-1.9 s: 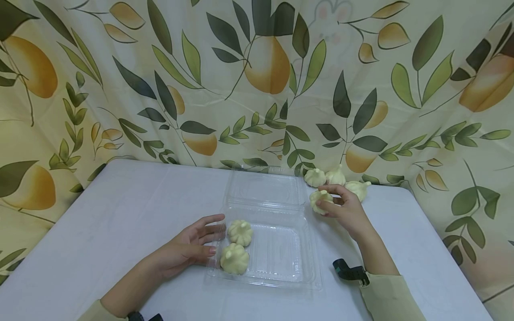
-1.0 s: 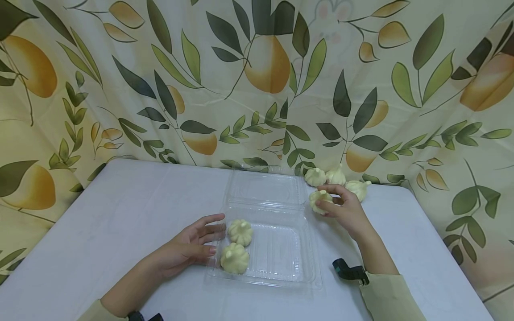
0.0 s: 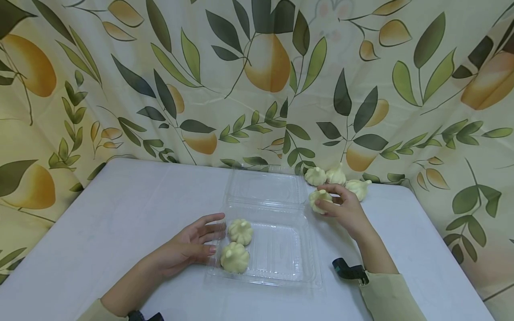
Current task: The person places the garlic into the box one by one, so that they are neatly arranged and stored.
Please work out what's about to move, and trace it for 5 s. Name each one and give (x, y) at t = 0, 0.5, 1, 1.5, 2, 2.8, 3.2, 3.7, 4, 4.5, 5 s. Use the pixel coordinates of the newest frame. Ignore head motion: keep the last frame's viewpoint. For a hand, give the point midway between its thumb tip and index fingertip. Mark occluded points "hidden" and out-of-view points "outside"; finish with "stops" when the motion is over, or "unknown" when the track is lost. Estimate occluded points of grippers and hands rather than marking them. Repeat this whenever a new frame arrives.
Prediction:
white garlic bulb: (320, 202) (320, 201) (321, 200) (319, 198) (307, 200) (269, 252) (262, 262) stops
right hand: (326, 195) (325, 195) (327, 194) (323, 192) (311, 197) (271, 255) (265, 265) (264, 264) (265, 264) (272, 257) (300, 215)

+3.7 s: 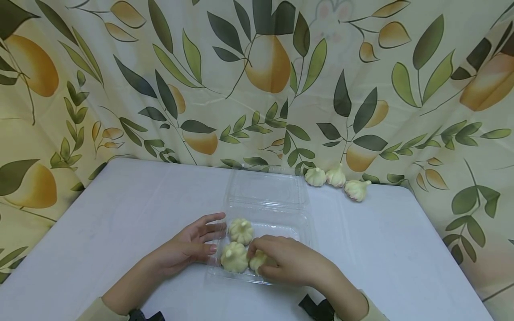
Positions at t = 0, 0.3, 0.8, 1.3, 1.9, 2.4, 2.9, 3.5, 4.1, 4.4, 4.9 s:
right hand: (265, 263) (265, 263) (273, 256) (300, 214) (345, 178) (359, 170) (372, 168) (381, 173) (383, 181) (379, 185) (370, 187)

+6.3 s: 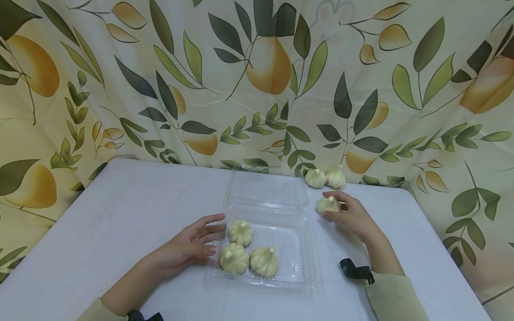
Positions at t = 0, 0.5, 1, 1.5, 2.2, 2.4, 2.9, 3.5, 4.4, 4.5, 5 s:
white garlic bulb: (328, 207) (320, 209) (320, 209) (322, 206) (322, 202) (322, 200) (318, 199) (313, 200) (304, 204) (303, 204) (299, 205)
right hand: (332, 203) (326, 204) (325, 204) (326, 201) (328, 197) (327, 197) (323, 196) (316, 198) (308, 202) (307, 203) (303, 205)

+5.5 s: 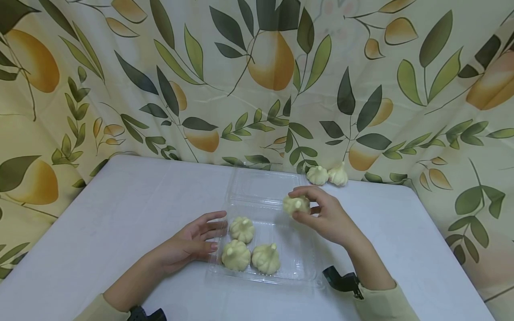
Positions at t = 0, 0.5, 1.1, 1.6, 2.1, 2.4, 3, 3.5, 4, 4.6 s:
white garlic bulb: (296, 206) (295, 207) (291, 213) (283, 227) (277, 232) (275, 233) (272, 233) stops
right hand: (301, 206) (301, 207) (298, 214) (292, 230) (285, 237) (284, 237) (284, 232) (283, 228) (293, 218) (308, 203)

